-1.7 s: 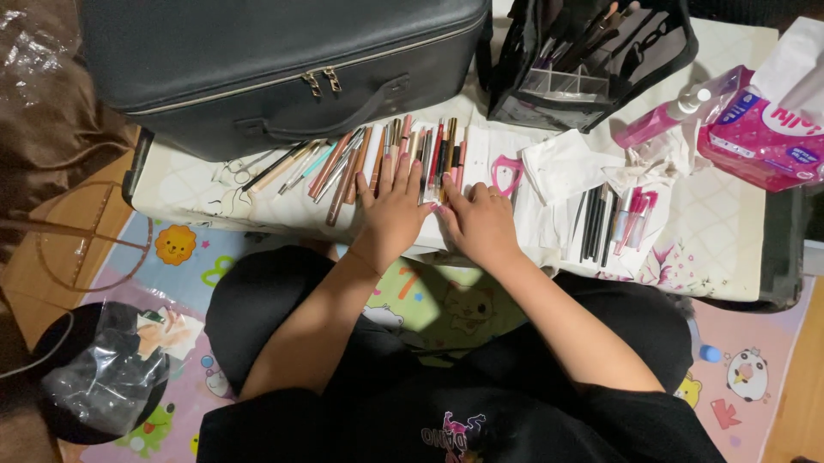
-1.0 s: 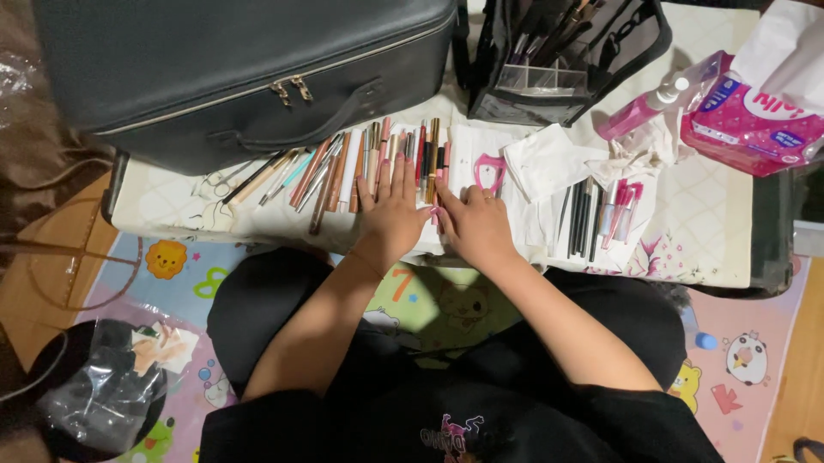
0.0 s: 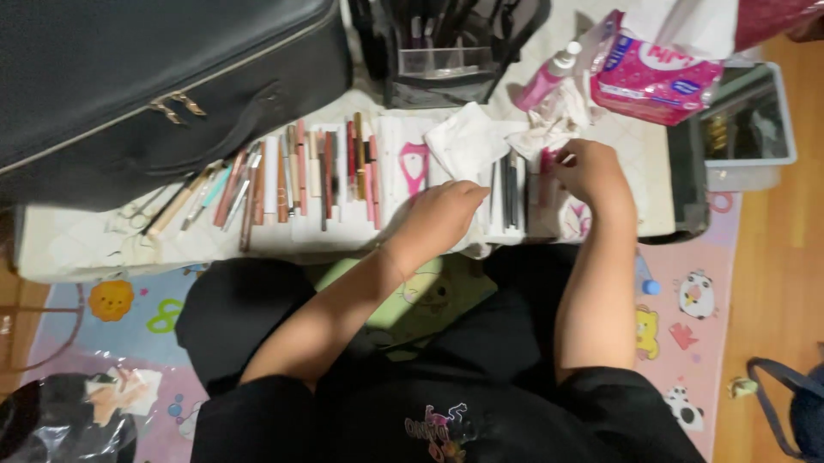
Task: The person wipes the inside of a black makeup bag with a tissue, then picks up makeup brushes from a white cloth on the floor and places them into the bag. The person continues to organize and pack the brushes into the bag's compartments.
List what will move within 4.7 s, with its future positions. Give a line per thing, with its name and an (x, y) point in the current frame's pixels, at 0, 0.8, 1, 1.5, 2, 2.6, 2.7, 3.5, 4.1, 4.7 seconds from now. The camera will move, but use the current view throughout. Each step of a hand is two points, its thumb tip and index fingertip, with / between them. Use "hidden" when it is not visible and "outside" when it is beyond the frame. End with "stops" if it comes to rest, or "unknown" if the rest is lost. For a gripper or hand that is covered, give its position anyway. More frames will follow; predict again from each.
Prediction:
folded white tissue: (463, 141) (448, 133) (436, 128) (464, 127) stops
crumpled stained tissue: (556, 121) (566, 113) (572, 104) (591, 105) stops
slim gray makeup brush: (492, 193) (492, 193) (492, 193) (492, 193) (492, 193) (488, 151) (491, 149) (493, 119) (477, 22) (456, 19)
bunch of black makeup brushes: (510, 192) (510, 192) (510, 192) (510, 192) (514, 186) (506, 187) (506, 187) (506, 180) (514, 123) (497, 16)
left hand: (475, 207)/(487, 197) (444, 165)/(460, 152) (451, 171)/(441, 161) (478, 191)/(489, 181) (489, 179)/(479, 172) (477, 180)/(475, 170) (478, 176)/(478, 169) (482, 145)/(479, 144) (470, 52)/(467, 26) (447, 62)/(441, 54)
right hand: (561, 172)/(559, 164) (524, 150)/(538, 130) (524, 143)/(527, 132) (540, 158)/(526, 152) (519, 176)/(522, 171) (498, 172)/(515, 170) (496, 173)/(514, 170) (505, 163)/(515, 160) (520, 114)/(521, 101) (490, 25)/(494, 10)

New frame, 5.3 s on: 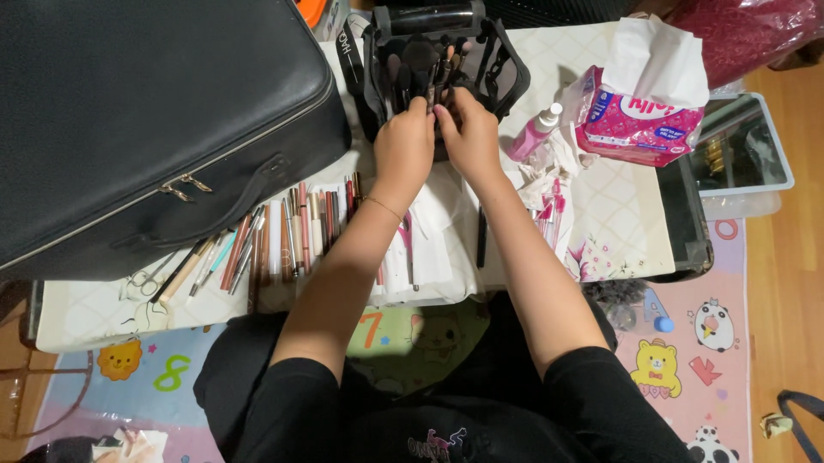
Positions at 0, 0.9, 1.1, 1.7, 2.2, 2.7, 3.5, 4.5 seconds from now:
black brush with rose-gold ferrule: (482, 231) (482, 231) (482, 231) (482, 231) (486, 216) (486, 229) (439, 81) (448, 83)
thin black brush with silver ferrule: (513, 245) (513, 245) (513, 245) (513, 245) (509, 240) (514, 175) (452, 97) (459, 97)
left hand: (430, 118)/(422, 120) (430, 119)/(425, 115) (436, 126)/(434, 109) (483, 222)/(472, 211) (475, 221)/(470, 226) (474, 221)/(468, 223) (430, 98)/(425, 86) (438, 111)/(431, 112)
right hand: (438, 108)/(440, 103) (459, 114)/(460, 85) (491, 132)/(487, 113) (501, 217)/(514, 213) (498, 215)/(506, 216) (501, 161)/(506, 165) (444, 122)/(449, 112) (452, 116)/(454, 96)

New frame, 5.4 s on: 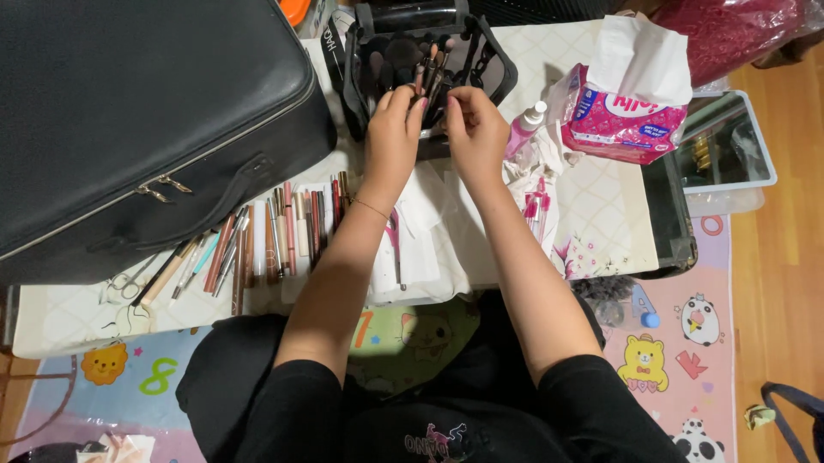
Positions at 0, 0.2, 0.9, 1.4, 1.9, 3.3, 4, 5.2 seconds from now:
long black makeup brush: (508, 246) (508, 246) (508, 246) (508, 246) (494, 224) (435, 107) (418, 113) hidden
left hand: (423, 102)/(420, 93) (423, 108)/(421, 92) (422, 111)/(417, 110) (426, 131)/(433, 122) (400, 165)/(408, 146) (400, 161)/(406, 149) (399, 163)/(407, 154) (452, 189)/(462, 181)
right hand: (454, 102)/(449, 95) (447, 111)/(445, 98) (522, 186)/(517, 178) (498, 205)/(501, 200) (497, 196)/(498, 193) (454, 104)/(483, 75) (449, 104)/(470, 81) (519, 159)/(524, 149)

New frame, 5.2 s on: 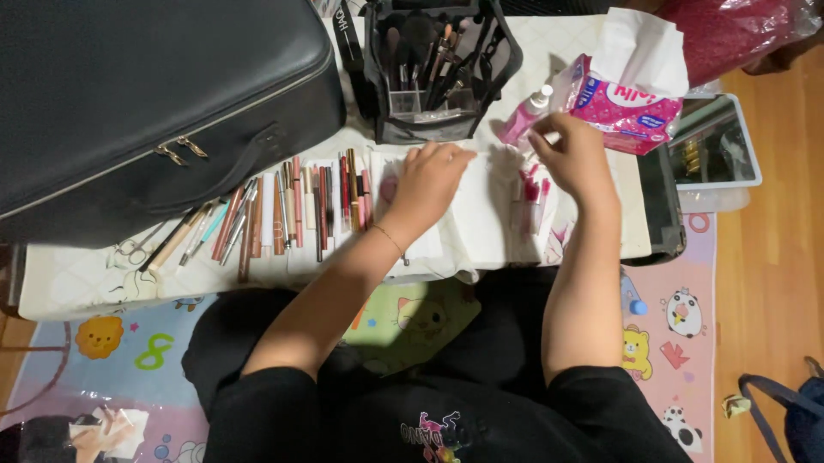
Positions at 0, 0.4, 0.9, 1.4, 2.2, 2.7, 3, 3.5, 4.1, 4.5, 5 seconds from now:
clear tube with white cap: hidden (516, 207) (523, 201) (526, 198) (456, 115) hidden hidden hidden hidden hidden hidden
clear tube with white cap: (534, 210) (534, 210) (541, 211) (545, 209) (532, 125) (468, 72) (464, 70) (456, 74) (439, 76) (431, 88) hidden
left hand: (463, 165)/(473, 158) (506, 188)/(509, 191) (524, 185)/(521, 184) (525, 188)/(518, 185) (454, 97)/(456, 98) (421, 77)/(421, 78) (417, 85)/(423, 88) (413, 96)/(421, 94) (412, 97)/(417, 96) (410, 103)/(415, 99) (422, 92)/(424, 90)
right hand: (530, 140)/(535, 130) (546, 188)/(546, 182) (539, 187)/(544, 194) (541, 184)/(544, 194) (540, 123)/(536, 114) (469, 83)/(473, 76) (463, 80)/(464, 74) (453, 87)/(452, 75) (436, 98)/(432, 100) (507, 100)/(504, 90) (564, 177)/(566, 178)

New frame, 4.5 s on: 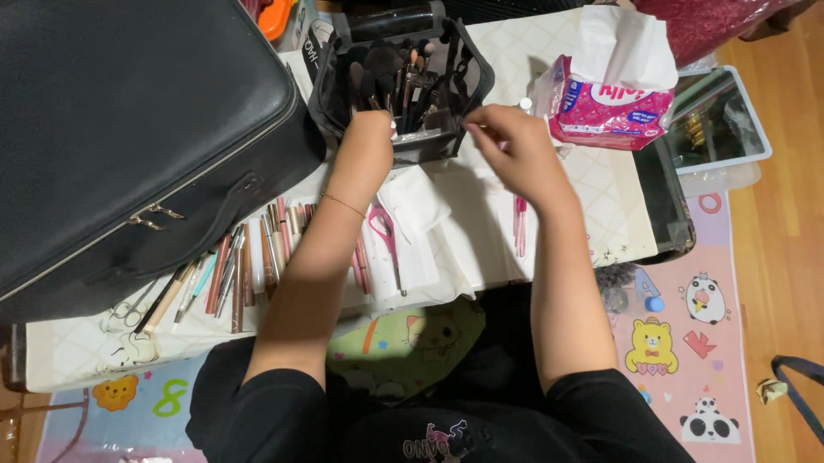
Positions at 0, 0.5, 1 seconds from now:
left hand: (380, 139)/(385, 133) (390, 126)/(392, 124) (398, 130)/(393, 139)
right hand: (471, 130)/(466, 121) (549, 189)/(552, 189) (517, 205)/(531, 209)

